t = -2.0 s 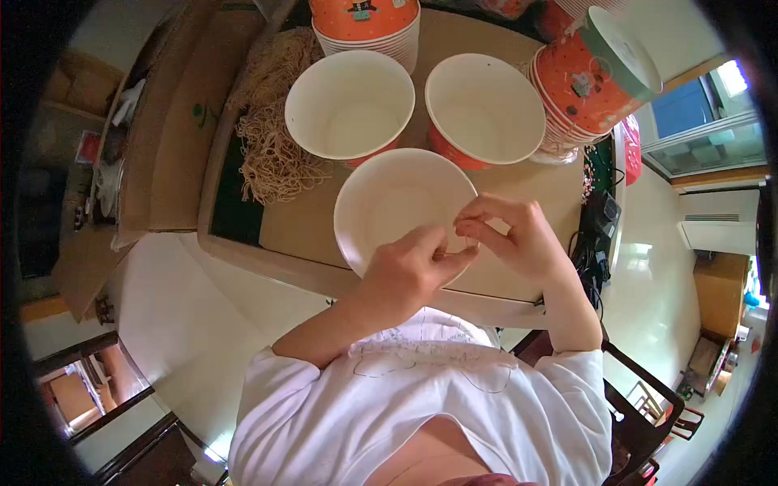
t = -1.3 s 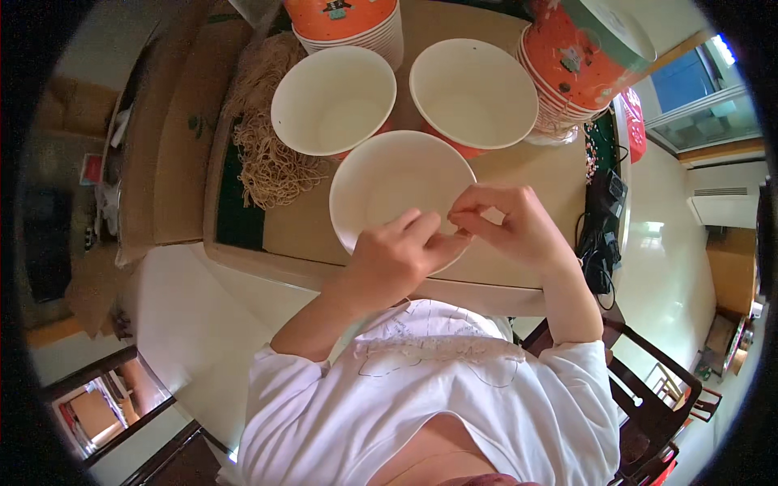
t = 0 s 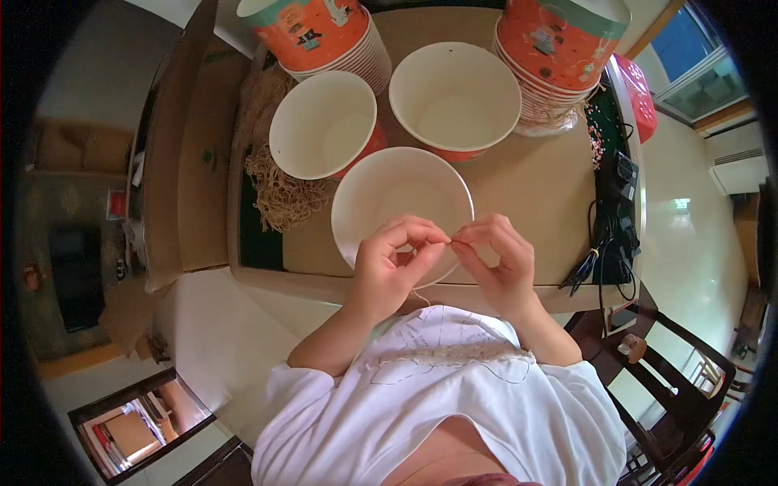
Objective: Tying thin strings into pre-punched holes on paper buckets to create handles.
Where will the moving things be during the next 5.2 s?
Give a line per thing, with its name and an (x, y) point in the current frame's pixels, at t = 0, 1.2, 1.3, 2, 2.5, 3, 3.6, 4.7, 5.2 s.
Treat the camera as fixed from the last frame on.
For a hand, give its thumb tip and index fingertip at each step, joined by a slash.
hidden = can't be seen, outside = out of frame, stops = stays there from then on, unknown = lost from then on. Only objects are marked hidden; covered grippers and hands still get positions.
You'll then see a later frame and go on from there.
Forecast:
orange paper bucket with white interior: (402, 214) (406, 216) (406, 217) (409, 219) (412, 219) (414, 218) (404, 224) (429, 225) (423, 222)
thin tan string: (446, 244) (432, 247) (432, 248) (430, 252) (427, 248) (427, 245) (406, 271) (432, 291) (436, 282)
left hand: (436, 244)/(442, 239) (412, 252)/(419, 245) (411, 252)/(419, 245) (416, 254)/(421, 247) (414, 253)/(415, 247) (412, 254)/(412, 247) (355, 270)/(349, 270) (429, 291)/(422, 286) (447, 298)/(448, 289)
right hand: (455, 248)/(461, 243) (448, 254)/(451, 245) (449, 254)/(451, 245) (440, 256)/(445, 253) (443, 258)/(448, 255) (444, 256)/(446, 247) (470, 270)/(470, 263) (421, 308)/(416, 301) (424, 301)/(422, 293)

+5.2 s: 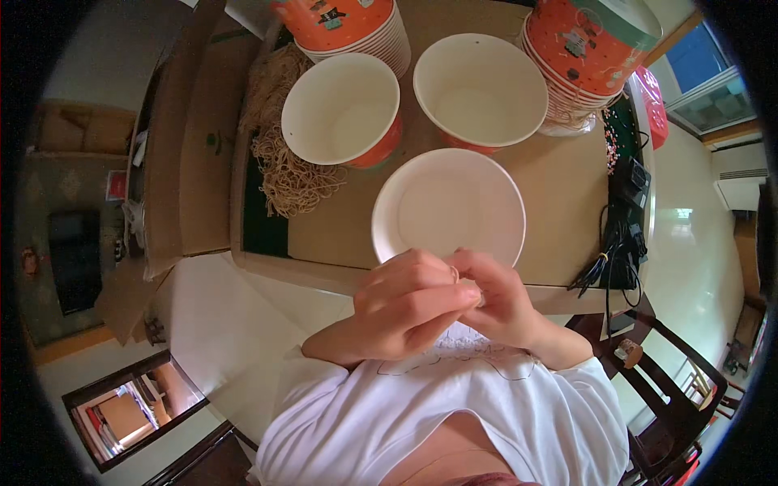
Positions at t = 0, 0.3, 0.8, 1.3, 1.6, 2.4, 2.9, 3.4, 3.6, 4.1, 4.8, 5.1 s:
orange paper bucket with white interior: (449, 217) (455, 210) (481, 233) (448, 213) (448, 193) (429, 204) (451, 204) (441, 204) stops
thin tan string: (459, 281) (436, 281) (545, 225) (537, 277) (572, 251) (449, 259) (431, 254) (453, 236) (453, 236) (459, 234) (468, 236) (491, 238)
left hand: (471, 298)/(478, 291) (474, 323)/(476, 315) (426, 294)/(430, 287) (468, 306)/(471, 283) (472, 263)/(484, 240) (466, 257)/(471, 236) (464, 266)/(466, 230) (466, 259)/(470, 235) (468, 263)/(472, 238) (471, 260)/(474, 233) (470, 255)/(479, 231) (479, 240)/(486, 230)
right hand: (442, 299)/(441, 291) (459, 288)/(451, 283) (633, 214)/(615, 208) (654, 261)/(641, 264) (683, 277)/(665, 270) (505, 281)/(502, 275) (482, 263)/(488, 256) (498, 231)/(488, 239) (489, 250)/(482, 253) (504, 251)/(502, 243) stops

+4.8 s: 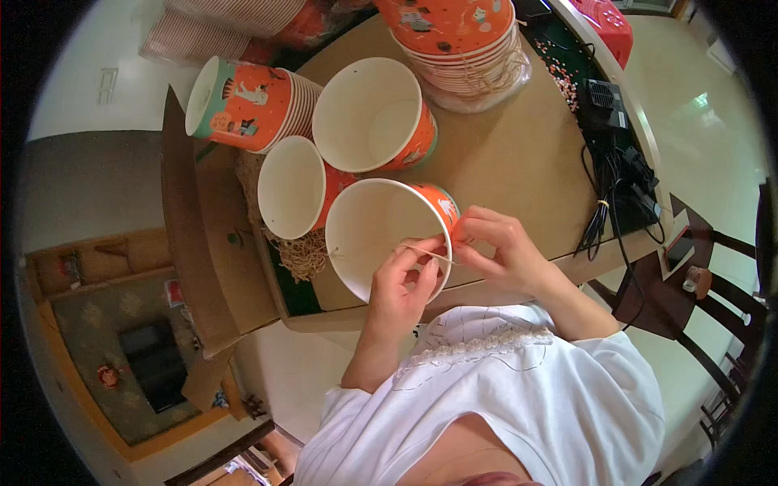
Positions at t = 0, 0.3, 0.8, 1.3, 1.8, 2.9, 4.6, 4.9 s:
thin tan string: (424, 252) (449, 245) (451, 244) (471, 257) (465, 273) (412, 258) (458, 250) (452, 251)
left hand: (439, 266)/(439, 242) (440, 250)/(442, 239) (441, 246)/(435, 219) (463, 269)/(467, 251) (469, 277)/(459, 273) (443, 272)/(437, 246) (455, 255)/(450, 244) (446, 248)/(438, 244)
right hand: (459, 250)/(455, 244) (463, 250)/(457, 239) (472, 245)/(461, 236) (473, 267)/(472, 262) (471, 277)/(469, 280) (450, 251)/(459, 246) (475, 251)/(469, 237) (481, 244)/(474, 228)

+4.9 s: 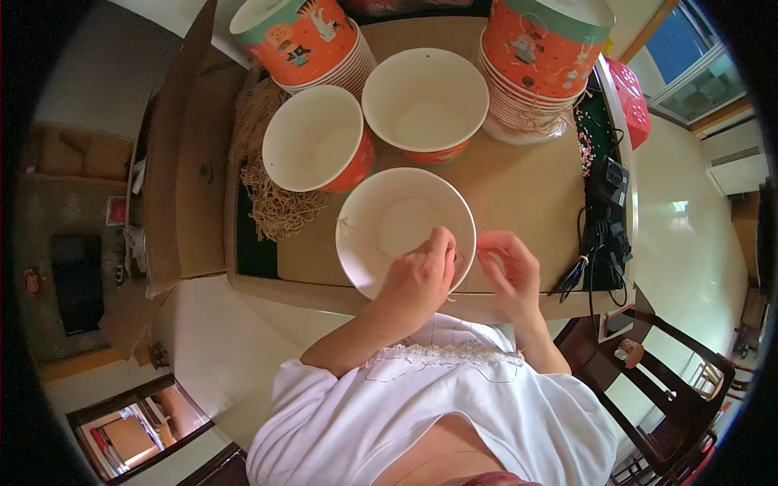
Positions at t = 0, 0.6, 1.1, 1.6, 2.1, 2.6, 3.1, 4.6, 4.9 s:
thin tan string: (458, 258) (450, 249) (444, 250) (462, 254) (458, 246) (450, 254) (447, 260) (445, 258) (442, 254)
left hand: (452, 253)/(447, 247) (443, 267)/(431, 249) (433, 269)/(422, 271) (441, 277)/(454, 267) (456, 271)/(452, 264) (442, 246)/(449, 252) (434, 260)/(438, 254) (430, 252)/(429, 257) (430, 254)/(426, 256)
right hand: (480, 260)/(480, 243) (460, 255)/(458, 246) (463, 248)/(463, 246) (467, 233)/(467, 233) (464, 243)/(461, 237) (456, 259)/(456, 253) (458, 261)/(453, 245) (456, 264)/(455, 251) (454, 264)/(452, 255)

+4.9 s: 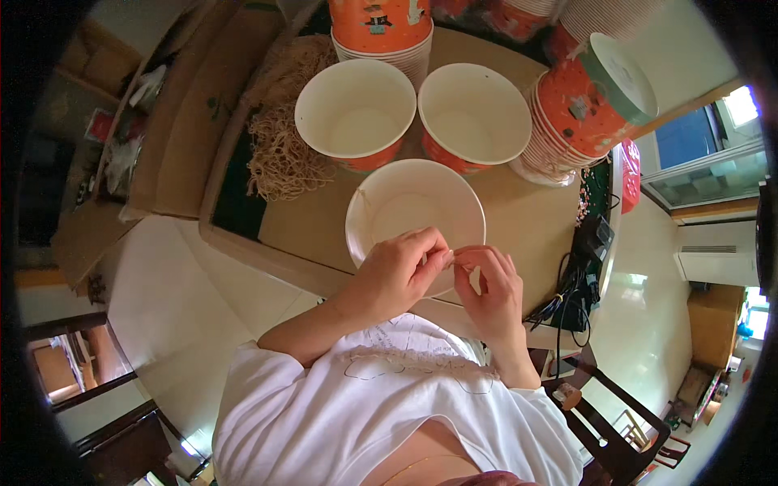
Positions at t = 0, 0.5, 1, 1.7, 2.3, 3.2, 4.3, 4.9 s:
orange paper bucket with white interior: (416, 226) (405, 249) (410, 250) (412, 251) (403, 261) (404, 265) (410, 266) (424, 268)
thin tan string: (452, 259) (446, 264) (448, 269) (449, 266) (452, 271) (444, 262) (442, 269) (445, 287)
left hand: (445, 255)/(439, 256) (440, 260)/(430, 260) (435, 264)/(428, 261) (434, 263)/(429, 259) (436, 264)/(429, 261) (436, 263)/(430, 261) (433, 263)/(429, 259) (429, 284)/(415, 288)
right hand: (458, 271)/(461, 261) (454, 275)/(456, 269) (446, 277)/(450, 267) (450, 279)/(454, 270) (449, 275)/(454, 264) (446, 275)/(450, 268) (447, 277)/(450, 270) (455, 289)/(462, 282)

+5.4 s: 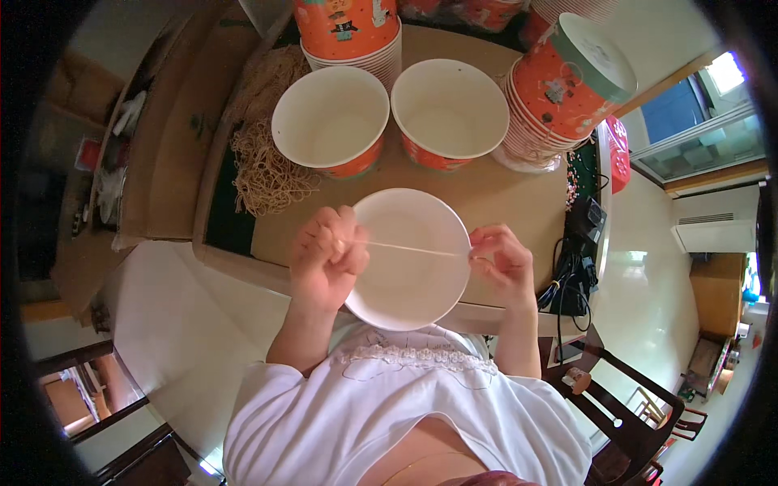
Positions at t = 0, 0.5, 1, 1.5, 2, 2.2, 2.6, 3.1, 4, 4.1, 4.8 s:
orange paper bucket with white interior: (402, 259) (417, 256) (413, 248) (430, 253) (429, 261) (443, 280) (599, 41) (588, 54) (568, 72) stops
thin tan string: (415, 249) (433, 236) (410, 229) (481, 198) (519, 161) (544, 137) (591, 89) hidden hidden hidden hidden
left hand: (318, 232)/(331, 253) (357, 231)/(361, 206) (342, 212)/(353, 197) (366, 226)/(381, 211) (371, 223)/(382, 226) (384, 236)/(399, 238) (518, 73)/outside (566, 116)/(601, 86) (387, 240)/(384, 230) (336, 230)/(332, 224) (179, 209)/(171, 210)
right hand: (468, 269)/(472, 248) (451, 243)/(443, 226) (475, 225)/(470, 217) (491, 198)/(481, 194) (468, 217)/(458, 216) (487, 239)/(477, 227) (645, 60)/(636, 25) (602, 54)/(594, 38) (573, 269)/(573, 253) (480, 286)/(476, 251) (434, 306)/(426, 294)

